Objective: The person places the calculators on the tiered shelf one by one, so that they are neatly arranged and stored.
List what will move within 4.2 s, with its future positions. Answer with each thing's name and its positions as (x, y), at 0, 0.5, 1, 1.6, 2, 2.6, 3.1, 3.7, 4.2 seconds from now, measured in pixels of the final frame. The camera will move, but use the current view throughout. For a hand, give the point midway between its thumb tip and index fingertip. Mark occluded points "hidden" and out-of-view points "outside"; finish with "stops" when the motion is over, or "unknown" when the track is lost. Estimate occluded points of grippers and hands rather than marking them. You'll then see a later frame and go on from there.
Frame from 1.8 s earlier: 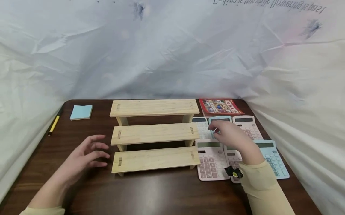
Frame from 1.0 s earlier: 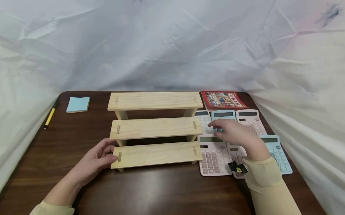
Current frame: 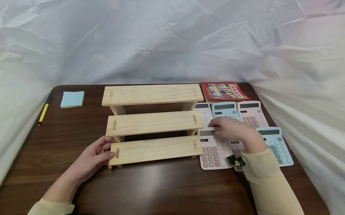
pink calculator: (215, 149) (214, 149) (215, 148) (215, 141) (217, 138) (220, 134) (223, 132) (224, 128) (217, 127)
right hand: (214, 130) (219, 131) (221, 130) (225, 124) (227, 120) (230, 115) (232, 112) (235, 108) (232, 106)

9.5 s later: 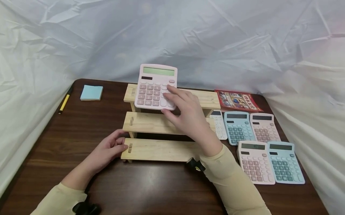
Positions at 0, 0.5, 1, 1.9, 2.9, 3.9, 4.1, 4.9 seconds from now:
right hand: (163, 103) (163, 103) (198, 99) (219, 109) (215, 114) (204, 123) (206, 120) (214, 111)

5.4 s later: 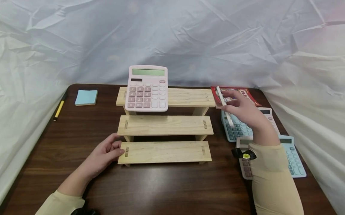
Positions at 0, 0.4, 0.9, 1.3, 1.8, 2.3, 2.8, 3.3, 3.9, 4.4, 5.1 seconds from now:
white calculator: (225, 107) (221, 99) (201, 95) (197, 96) (193, 94) (189, 97) stops
pink calculator: (247, 158) (247, 158) (247, 158) (247, 158) (247, 158) (247, 158) (247, 158) (247, 158) (247, 158) (255, 158) (252, 156)
right hand: (224, 99) (220, 92) (198, 94) (193, 90) (192, 93) (185, 103) (183, 107) (205, 105) (241, 132) (249, 152) (243, 153)

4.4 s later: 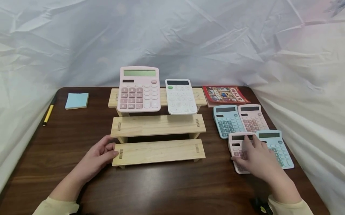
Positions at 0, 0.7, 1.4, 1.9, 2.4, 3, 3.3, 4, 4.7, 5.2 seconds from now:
pink calculator: (245, 153) (243, 151) (240, 150) (236, 145) (214, 143) (183, 139) (176, 136) (165, 131) (155, 131) (156, 132)
right hand: (241, 147) (235, 148) (234, 146) (232, 141) (210, 149) (180, 147) (173, 142) (160, 137) (149, 135) (163, 142)

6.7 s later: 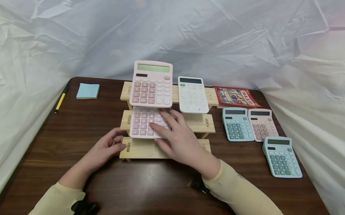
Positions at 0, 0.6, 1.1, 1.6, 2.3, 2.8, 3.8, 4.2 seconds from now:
right hand: (153, 133) (152, 133) (152, 132) (155, 135) (193, 138) (223, 118) (230, 123) (230, 124)

